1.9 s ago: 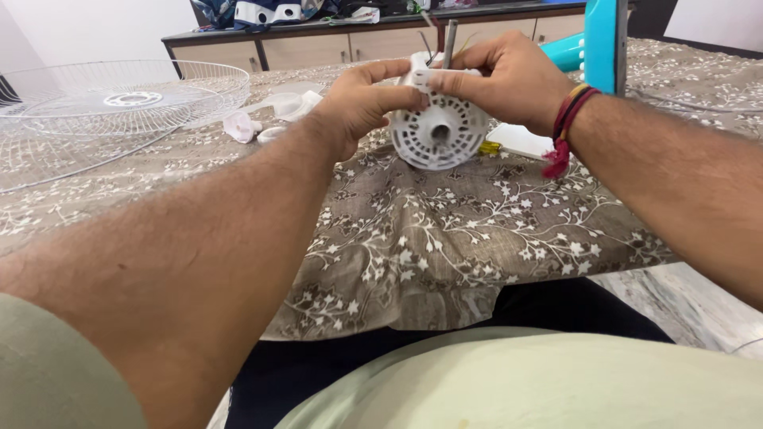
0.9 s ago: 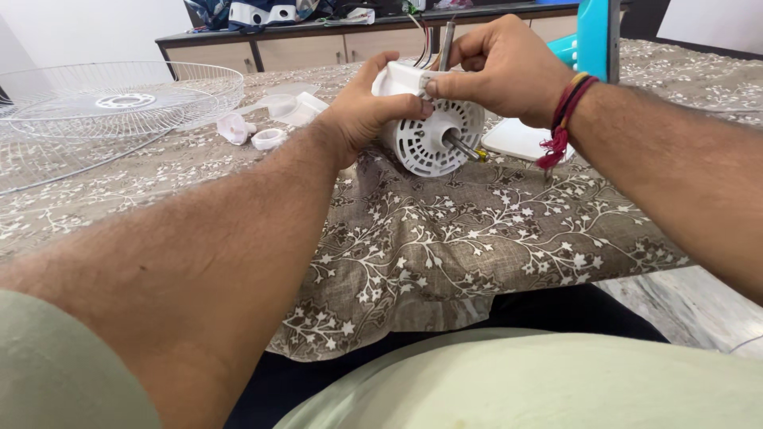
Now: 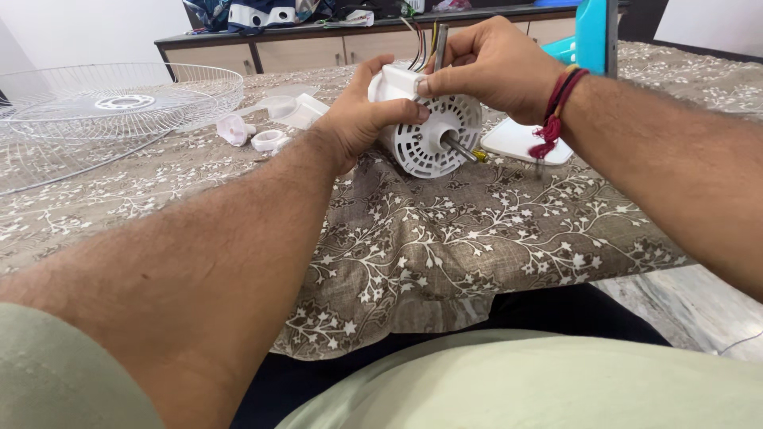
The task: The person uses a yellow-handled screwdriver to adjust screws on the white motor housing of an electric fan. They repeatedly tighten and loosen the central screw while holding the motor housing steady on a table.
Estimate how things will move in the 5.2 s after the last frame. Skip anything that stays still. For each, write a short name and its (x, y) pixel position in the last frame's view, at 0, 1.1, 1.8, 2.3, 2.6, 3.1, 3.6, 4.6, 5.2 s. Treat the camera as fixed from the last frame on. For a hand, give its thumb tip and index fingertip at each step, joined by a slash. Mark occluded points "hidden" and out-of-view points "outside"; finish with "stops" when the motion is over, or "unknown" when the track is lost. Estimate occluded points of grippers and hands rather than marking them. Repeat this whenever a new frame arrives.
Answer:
white fan motor housing: (427, 120) (410, 107) (414, 110) (413, 117) (405, 123) (393, 128) (394, 131) (385, 123) (382, 121)
left hand: (419, 120)/(389, 60) (409, 117)/(351, 65) (407, 166)/(351, 60) (399, 94)/(369, 61) (403, 101)/(403, 68) (374, 129)/(404, 65) (372, 128)/(380, 73) (384, 121)/(343, 94) (381, 122)/(343, 102)
right hand: (425, 90)/(426, 83) (448, 99)/(435, 102) (454, 122)/(444, 101) (447, 123)/(447, 111) (446, 121)/(443, 111) (477, 133)/(468, 120) (468, 118)/(462, 108) (431, 85)/(431, 76) (418, 102)/(421, 94)

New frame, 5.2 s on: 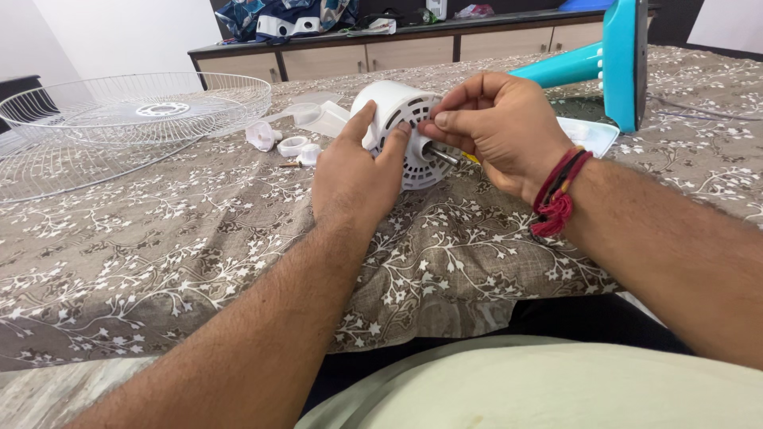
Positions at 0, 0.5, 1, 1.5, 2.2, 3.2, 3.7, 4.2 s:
yellow-handled screwdriver: (471, 157) (471, 157) (471, 157) (471, 157) (471, 157) (490, 86) (462, 140) (460, 141)
left hand: (402, 133)/(366, 112) (402, 131)/(366, 108) (401, 131)/(367, 113) (402, 132)/(368, 111) (395, 137)/(361, 119) (409, 136)/(405, 86) stops
right hand: (439, 113)/(442, 106) (423, 129)/(440, 107) (422, 126)/(447, 92) (420, 130)/(441, 94) (419, 139)/(434, 101) (501, 87)/(494, 92) (463, 148)/(474, 147) (457, 150)/(470, 148)

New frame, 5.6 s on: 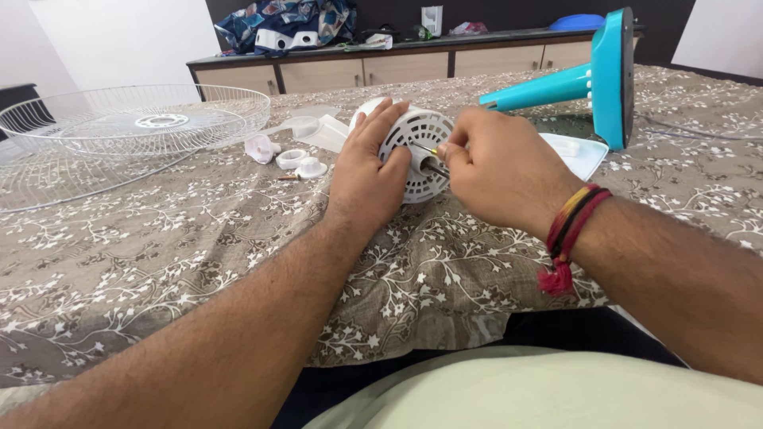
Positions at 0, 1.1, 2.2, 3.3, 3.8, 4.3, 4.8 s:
yellow-handled screwdriver: (436, 153) (440, 161) (449, 166) (455, 164) (450, 159) stops
right hand: (444, 148)/(458, 154) (445, 147)/(456, 147) (458, 162)/(461, 165) (459, 171)/(472, 169) (454, 168)/(468, 170) (456, 161)/(467, 166) (453, 159)/(464, 158)

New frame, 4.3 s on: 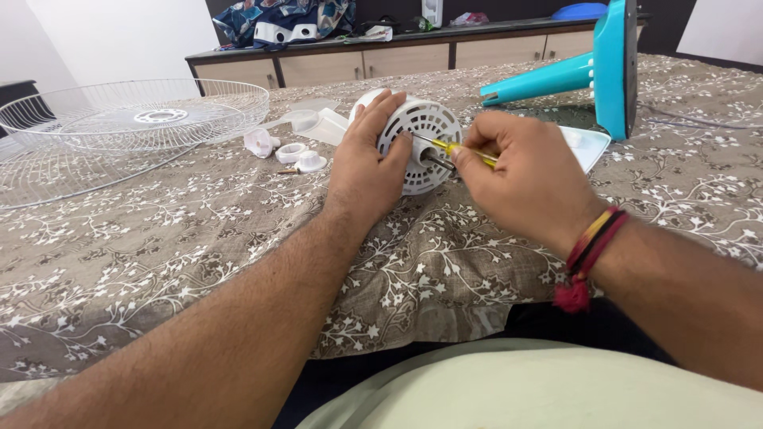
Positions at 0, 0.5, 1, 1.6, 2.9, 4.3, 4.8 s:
yellow-handled screwdriver: (454, 149) (452, 144) (452, 148) (449, 145) (452, 140) (441, 138) (440, 144)
right hand: (457, 152)/(468, 157) (454, 150)/(465, 148) (444, 153)/(467, 150) (450, 156)/(463, 156) (454, 146)/(463, 144) (460, 139)/(465, 149) (449, 148)/(446, 145)

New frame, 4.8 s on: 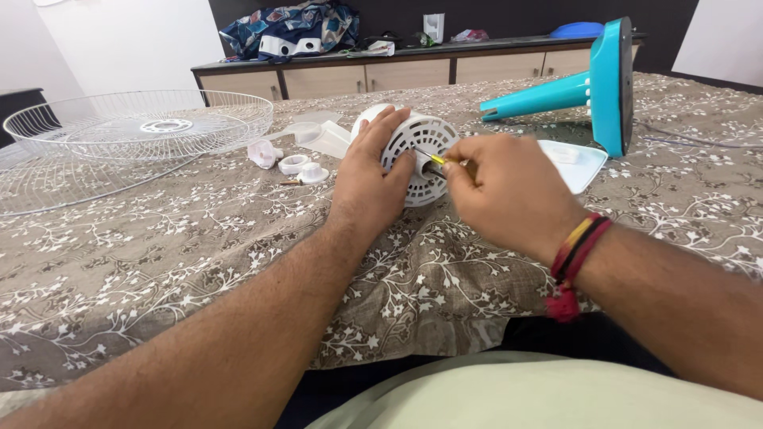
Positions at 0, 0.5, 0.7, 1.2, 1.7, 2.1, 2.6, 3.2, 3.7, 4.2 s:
yellow-handled screwdriver: (441, 161) (454, 162) (443, 160) (452, 156) (445, 160) (449, 165) (444, 159) (471, 178) (462, 166) (455, 164)
right hand: (449, 165)/(446, 162) (448, 167)/(452, 167) (454, 159)/(458, 185) (462, 165)/(457, 161) (458, 168)/(459, 165) (457, 154)/(461, 163) (451, 154)/(463, 155) (468, 161)/(463, 180) (445, 168)/(459, 180) (451, 169)/(447, 179)

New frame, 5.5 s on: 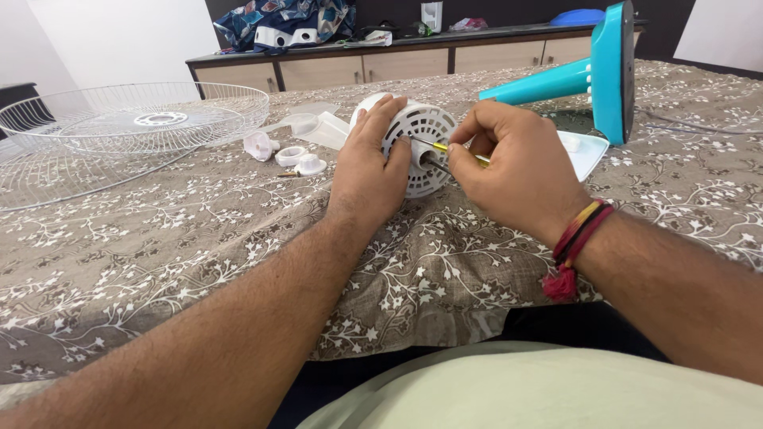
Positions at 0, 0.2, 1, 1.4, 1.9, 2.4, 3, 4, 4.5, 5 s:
yellow-handled screwdriver: (448, 149) (439, 147) (439, 151) (439, 146) (450, 149) (459, 147) (454, 153) (467, 165) (449, 154) (468, 117)
right hand: (453, 150)/(460, 147) (452, 147)/(461, 143) (442, 138)/(449, 161) (452, 145)/(461, 160) (458, 155)/(463, 154) (461, 153)/(471, 143) (457, 160)/(464, 147) (460, 145)/(459, 167) (457, 152)/(453, 153) (453, 129)/(461, 113)

